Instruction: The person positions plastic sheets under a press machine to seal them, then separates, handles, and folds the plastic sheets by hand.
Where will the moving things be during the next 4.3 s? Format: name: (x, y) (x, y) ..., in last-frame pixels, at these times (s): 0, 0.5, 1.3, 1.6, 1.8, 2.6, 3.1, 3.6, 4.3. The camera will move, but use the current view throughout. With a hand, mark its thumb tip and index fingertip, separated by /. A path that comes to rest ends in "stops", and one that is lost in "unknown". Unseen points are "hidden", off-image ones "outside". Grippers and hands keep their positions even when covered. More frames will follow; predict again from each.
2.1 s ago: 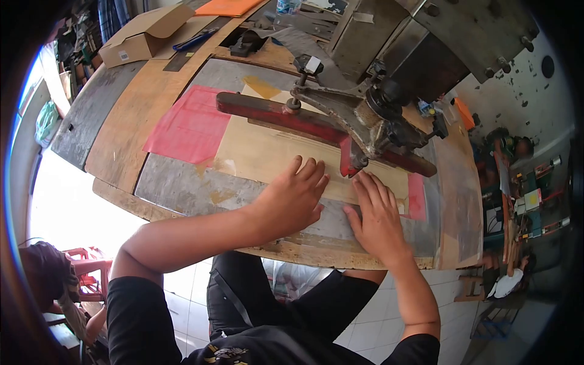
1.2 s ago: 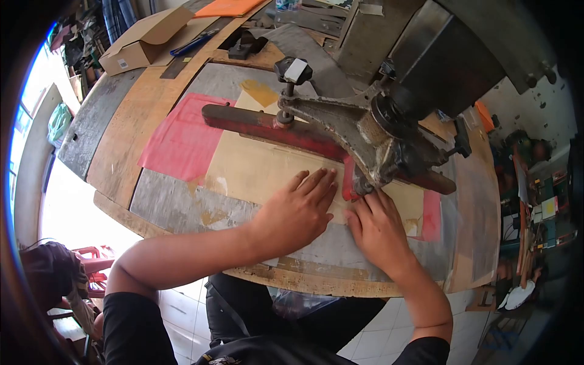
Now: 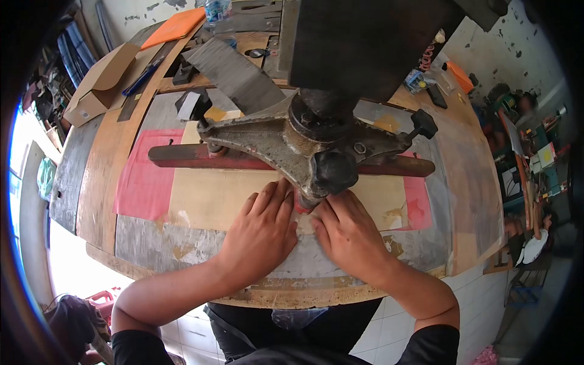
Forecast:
clear plastic sheet: (304, 272) (304, 270) (303, 271) (300, 272) (297, 272) (297, 273) (293, 280) (284, 315) (281, 323)
left hand: (293, 225)/(289, 201) (292, 225)/(292, 201) (293, 226)/(290, 204) (292, 226)/(286, 202) (292, 226)/(285, 200) (296, 225)/(288, 197) (292, 240)/(269, 200) (254, 298)/(240, 274) (242, 309)/(236, 288)
right hand: (318, 224)/(319, 193) (318, 225)/(320, 192) (318, 226)/(320, 195) (317, 227)/(320, 199) (317, 226)/(321, 202) (318, 226)/(321, 199) (319, 229)/(322, 195) (330, 295)/(336, 275) (331, 322)/(329, 288)

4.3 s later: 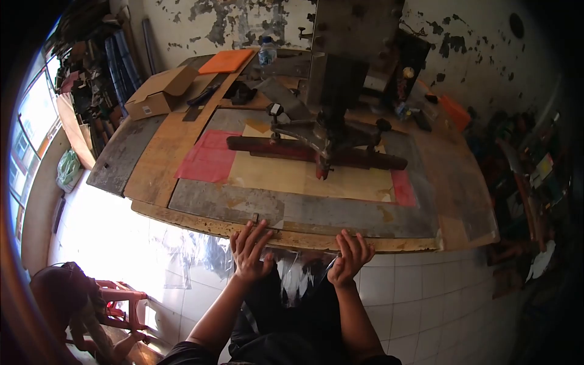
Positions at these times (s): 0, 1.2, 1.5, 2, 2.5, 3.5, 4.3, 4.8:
clear plastic sheet: (301, 263) (299, 261) (299, 261) (299, 261) (300, 264) (306, 273) (331, 314) (324, 320)
right hand: (340, 260)/(338, 236) (339, 258)/(338, 237) (339, 259)/(338, 237) (339, 259)/(338, 237) (338, 258)/(338, 238) (330, 266)/(332, 263) (344, 298)/(346, 296) (345, 293)/(354, 285)

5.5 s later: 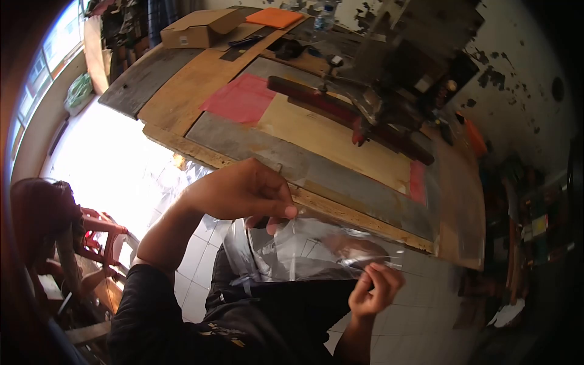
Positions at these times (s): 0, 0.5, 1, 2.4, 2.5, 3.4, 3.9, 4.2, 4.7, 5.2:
clear plastic sheet: (306, 251) (328, 259) (334, 264) (349, 288) (347, 287) (341, 277) (335, 263) (342, 254) (332, 231) (333, 222)
left hand: (295, 210)/(284, 216) (282, 234)/(300, 242) (312, 242)/(315, 238) (361, 275)/(371, 266) (359, 272)/(368, 262) (338, 260)/(338, 240) (305, 246)/(305, 241) (297, 210)/(299, 196) (309, 158)/(311, 141) (305, 162)/(302, 144)
right hand: (368, 270)/(368, 268) (380, 278)/(377, 275) (395, 283)/(394, 278) (361, 286)/(389, 255) (360, 279)/(380, 251) (383, 248)/(381, 244) (402, 241)/(395, 242) (426, 231)/(419, 229) (403, 202)/(399, 203) (405, 203)/(401, 203)

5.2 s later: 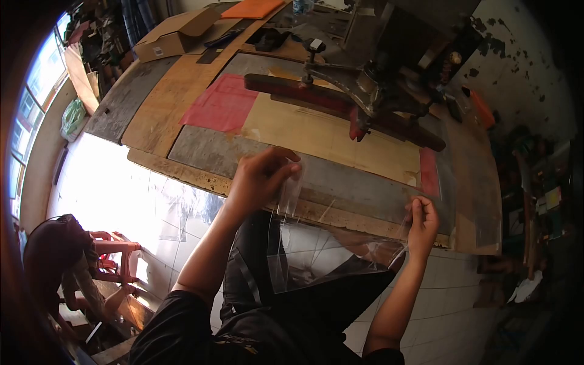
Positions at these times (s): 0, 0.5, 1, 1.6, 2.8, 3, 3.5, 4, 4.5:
clear plastic sheet: (336, 233) (338, 231) (342, 234) (344, 225) (348, 228) (349, 228) (349, 227) (345, 227) (343, 227)
right hand: (417, 200)/(412, 199) (420, 200)/(415, 200) (422, 200)/(420, 195) (418, 209)/(418, 196) (421, 215)/(420, 207) (419, 214)/(418, 208) (418, 213)/(416, 205) (414, 215)/(410, 203) (413, 218)/(408, 206)

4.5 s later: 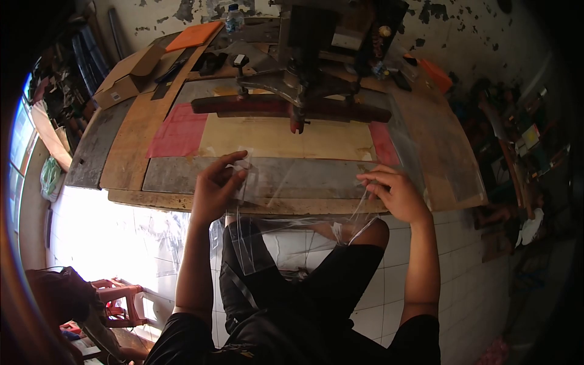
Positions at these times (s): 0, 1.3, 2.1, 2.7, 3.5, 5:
left hand: (243, 173)/(243, 153) (237, 169)/(238, 149) (240, 172)/(239, 151) (239, 171)/(236, 150) (239, 173)/(236, 152) (245, 143)/(241, 133)
right hand: (369, 188)/(361, 178) (360, 200)/(357, 190) (367, 186)/(368, 187) (381, 183)/(377, 180) (383, 182)/(386, 169) (355, 145)/(360, 136)

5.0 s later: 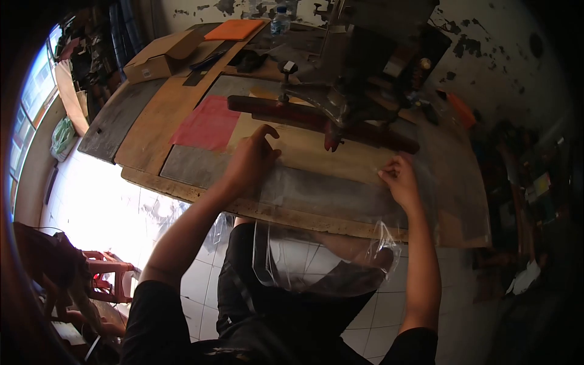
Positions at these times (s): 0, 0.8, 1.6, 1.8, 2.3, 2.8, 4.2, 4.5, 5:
clear plastic sheet: (324, 224) (331, 199) (322, 193) (322, 193) (322, 194) (322, 194) (326, 196) (329, 200) (331, 211)
left hand: (278, 150)/(275, 140) (276, 144)/(282, 138) (277, 140)/(280, 134) (276, 140)/(279, 134) (276, 139)/(278, 132) (275, 141)/(277, 135) (275, 144)/(275, 138) (270, 154)/(272, 147) (250, 181)/(251, 170)
right hand: (381, 172)/(386, 164) (382, 164)/(378, 158) (380, 159)/(376, 152) (379, 157)/(376, 152) (380, 159)/(375, 152) (379, 157)/(377, 151) (381, 161)/(380, 155) (388, 175)/(384, 168) (405, 206)/(410, 198)

